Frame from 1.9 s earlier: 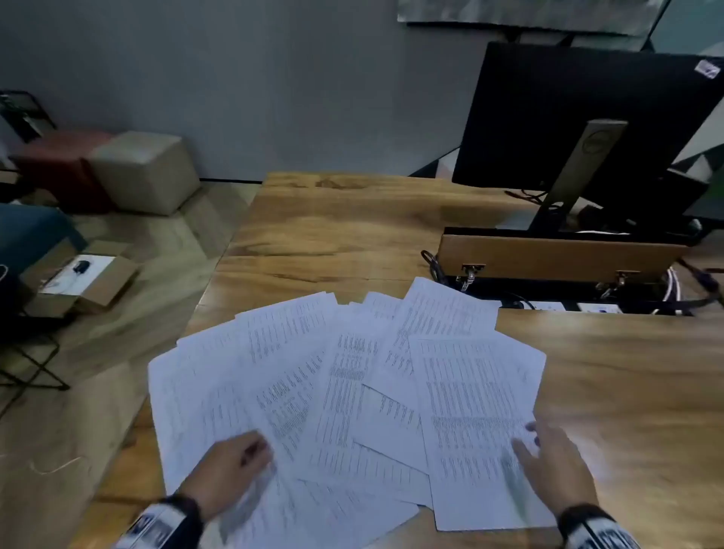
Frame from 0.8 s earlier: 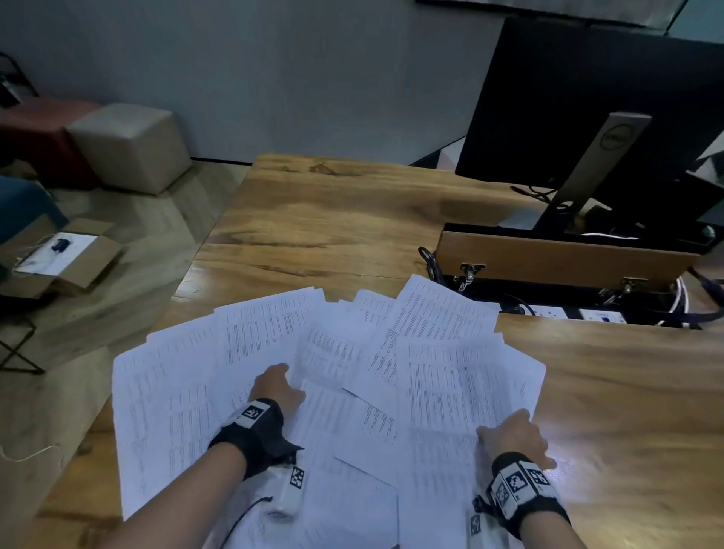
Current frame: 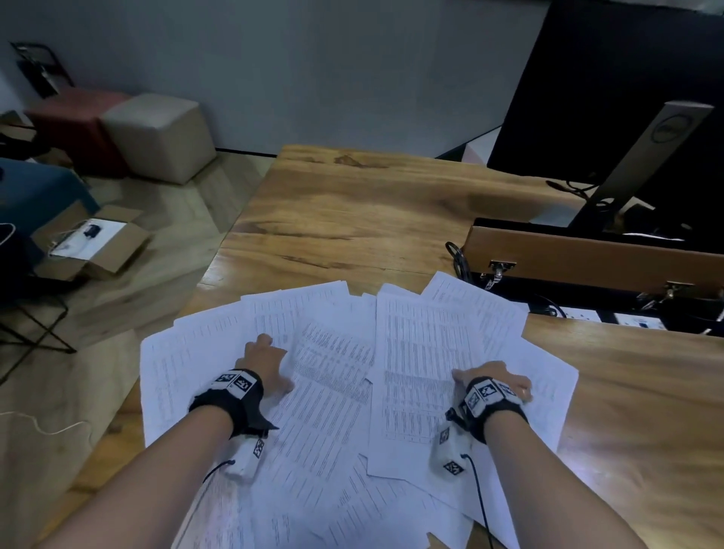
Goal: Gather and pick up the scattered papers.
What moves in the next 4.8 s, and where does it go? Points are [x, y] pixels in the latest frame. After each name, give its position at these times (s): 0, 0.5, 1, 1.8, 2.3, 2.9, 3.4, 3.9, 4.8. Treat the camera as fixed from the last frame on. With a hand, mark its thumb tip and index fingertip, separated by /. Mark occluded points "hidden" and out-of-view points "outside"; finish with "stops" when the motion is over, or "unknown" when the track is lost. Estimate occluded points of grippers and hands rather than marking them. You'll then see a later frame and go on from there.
bunch of printed papers: [421, 383] [436, 384] [461, 366] [350, 347] [365, 354] [387, 350] [406, 352] [407, 357] [372, 370]
printed paper sheet: [319, 402] [312, 406] [304, 352] hidden hidden hidden hidden hidden hidden
left hand: [293, 384]/[283, 368] [290, 377]/[278, 363] [263, 337]/[269, 338] [287, 319]/[299, 315] [293, 314]/[296, 312] [264, 379]/[232, 364] [294, 458]/[251, 396] [265, 364]/[267, 365] [312, 286]/[321, 280]
right hand: [455, 377]/[498, 377] [484, 386]/[490, 387] [503, 360]/[503, 362] [389, 327]/[389, 310] [395, 334]/[423, 302] [417, 356]/[417, 353] [433, 357]/[433, 350] [437, 350]/[433, 340] [407, 355]/[402, 345]

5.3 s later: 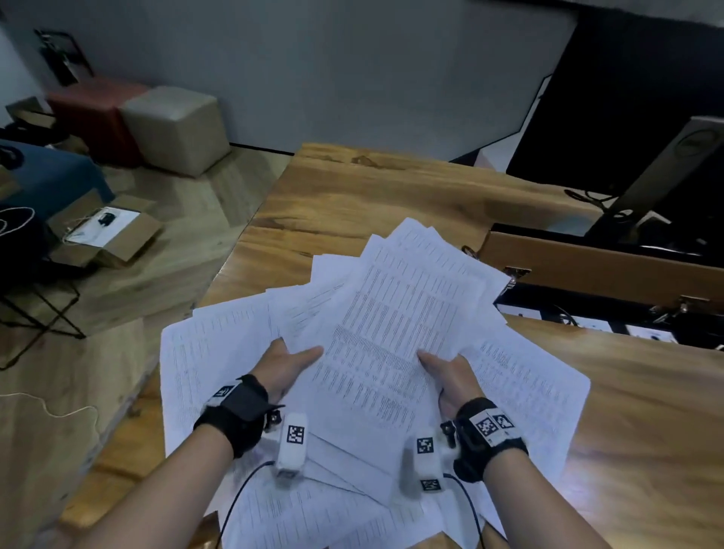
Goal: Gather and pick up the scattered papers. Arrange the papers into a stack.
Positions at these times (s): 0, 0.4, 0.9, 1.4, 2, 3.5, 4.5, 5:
bunch of printed papers: [385, 351] [397, 339] [388, 338] [342, 361] [318, 382] [328, 383] [313, 389] [317, 392]
few printed sheets: hidden hidden hidden hidden hidden [466, 385] [437, 398] [464, 368]
left hand: [330, 347]/[311, 354] [303, 332]/[322, 353] [334, 315]/[326, 307] [298, 358]/[294, 341] [273, 379]/[233, 375] [286, 368]/[283, 356] [267, 380]/[264, 369] [273, 369]/[275, 356]
right hand: [416, 356]/[416, 350] [434, 348]/[438, 339] [429, 344]/[427, 331] [500, 382]/[528, 396] [520, 429]/[529, 433] [414, 376]/[420, 375] [467, 412]/[493, 405] [507, 360]/[499, 359]

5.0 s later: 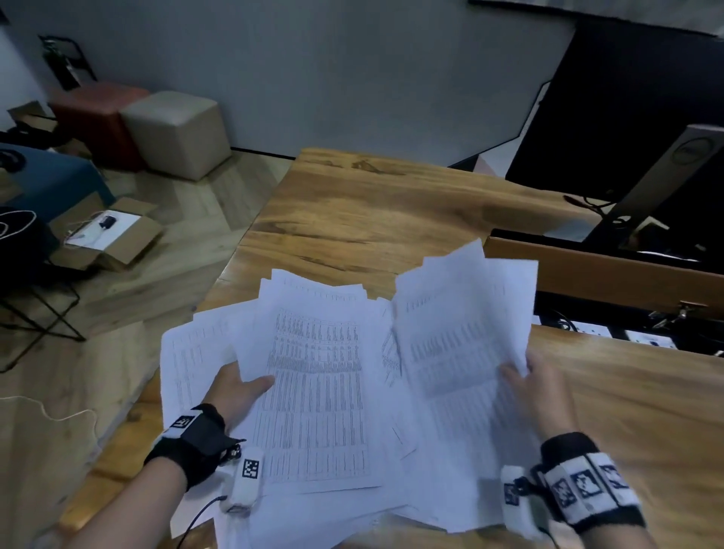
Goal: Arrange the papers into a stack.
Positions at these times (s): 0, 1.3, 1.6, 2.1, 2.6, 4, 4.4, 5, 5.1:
bunch of printed papers: [317, 396] [317, 411] [315, 410] [317, 412] [318, 411] [318, 398] [355, 389] [335, 400] [333, 400]
printed paper sheet: hidden [423, 371] [425, 370] [436, 362] [452, 333] [444, 265] hidden hidden hidden
few printed sheets: hidden hidden hidden hidden hidden hidden [451, 345] [451, 345] [444, 364]
left hand: [274, 374]/[275, 361] [264, 390]/[263, 373] [264, 390]/[264, 372] [264, 388]/[266, 371] [267, 383]/[270, 365] [271, 370]/[275, 353] [295, 366]/[301, 358] [285, 393]/[285, 372] [283, 394]/[283, 375]
right hand: [506, 365]/[499, 364] [423, 395]/[454, 397] [447, 388]/[447, 387] [480, 371]/[478, 389] [502, 331]/[496, 342] [495, 292]/[525, 224] [404, 368]/[404, 361] [427, 387]/[461, 383] [430, 391]/[453, 388]

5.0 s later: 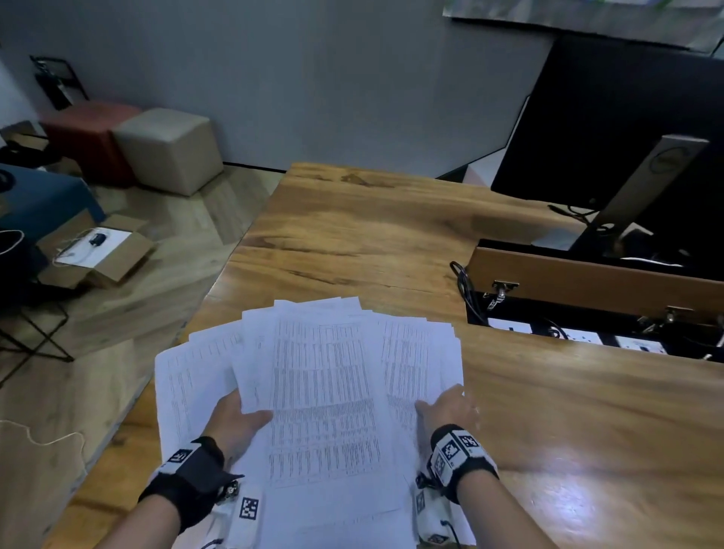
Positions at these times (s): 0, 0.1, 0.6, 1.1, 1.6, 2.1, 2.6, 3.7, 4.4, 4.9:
bunch of printed papers: [325, 417] [323, 417] [322, 419] [313, 417] [347, 432] [393, 407] [441, 399] [421, 399] [418, 398] [432, 400]
few printed sheets: [416, 379] [417, 384] [408, 386] [404, 350] hidden hidden hidden hidden hidden hidden
few printed sheets: hidden hidden hidden hidden [258, 349] [258, 349] [291, 383] [264, 403] [263, 390] [270, 322]
left hand: [274, 411]/[273, 390] [272, 412]/[272, 392] [268, 416]/[269, 395] [280, 396]/[282, 375] [311, 397]/[306, 378] [312, 379]/[304, 391] [271, 409]/[262, 405] [249, 437]/[231, 436] [235, 412]/[233, 407] [219, 318]/[212, 318]
right hand: [418, 401]/[452, 395] [421, 404]/[444, 401] [450, 378]/[442, 373] [470, 338]/[470, 329] [390, 406]/[393, 403] [428, 414]/[425, 395] [479, 414]/[473, 391] [456, 405]/[448, 384] [451, 408]/[442, 387] [463, 404]/[455, 390]

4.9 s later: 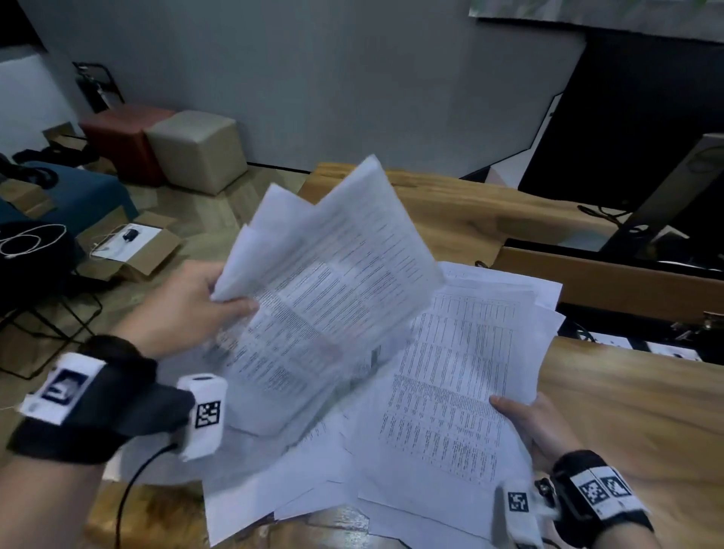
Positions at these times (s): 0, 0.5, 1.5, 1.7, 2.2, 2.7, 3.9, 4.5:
bunch of printed papers: [458, 396] [419, 376] [456, 381] [458, 381] [465, 389] [459, 386] [441, 406] [469, 407]
few printed sheets: [223, 375] [223, 375] [267, 399] [272, 380] [295, 390] [295, 391] hidden hidden
printed paper sheet: hidden hidden hidden hidden hidden hidden [349, 335] [358, 364]
left hand: [260, 305]/[254, 305] [361, 360]/[358, 344] [246, 412]/[237, 408] [248, 379]/[245, 364] [261, 392]/[252, 388] [252, 386]/[252, 383] [401, 384]/[391, 347] [352, 396]/[331, 380]
right hand: [490, 401]/[482, 387] [456, 399]/[447, 379] [493, 416]/[486, 395] [497, 416]/[490, 397] [499, 422]/[493, 401] [496, 421]/[489, 399] [469, 418]/[464, 394] [513, 425]/[506, 396]

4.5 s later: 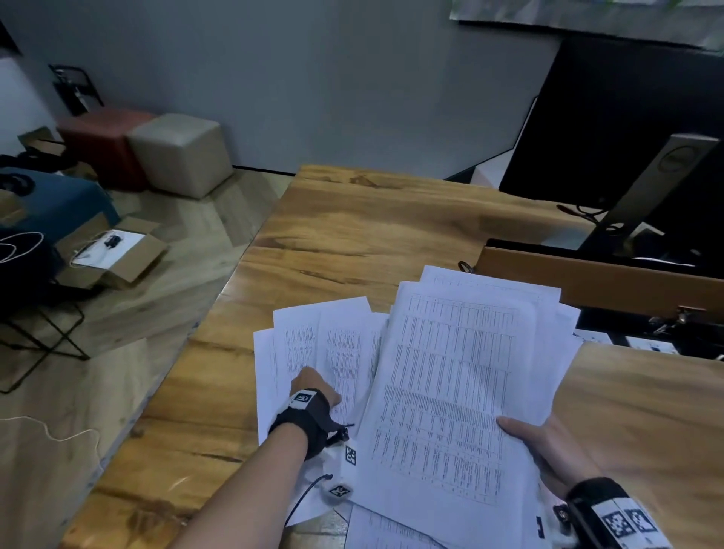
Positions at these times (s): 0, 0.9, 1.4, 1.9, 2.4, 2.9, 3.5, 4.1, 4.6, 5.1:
bunch of printed papers: [452, 408] [469, 401] [445, 401] [467, 411] [483, 413] [471, 404] [463, 402] [464, 405] [474, 396] [432, 397]
printed paper sheet: [343, 368] [362, 297] hidden hidden hidden hidden hidden hidden hidden hidden
few printed sheets: hidden hidden [326, 354] [326, 354] [369, 366] [348, 375] [329, 385] [305, 325] [402, 369] hidden
left hand: [337, 400]/[316, 385] [312, 314]/[312, 305] [392, 386]/[377, 365] [384, 355]/[382, 382] [342, 394]/[340, 394] [320, 407]/[315, 400] [305, 406]/[277, 379] [277, 337]/[278, 314] [364, 360]/[370, 348] [383, 392]/[373, 387]
right hand: [495, 424]/[488, 395] [474, 410]/[472, 382] [489, 422]/[478, 389] [506, 427]/[502, 401] [528, 429]/[522, 401] [514, 423]/[508, 395] [505, 419]/[498, 388] [506, 420]/[500, 394] [481, 405]/[473, 376] [472, 410]/[463, 383]

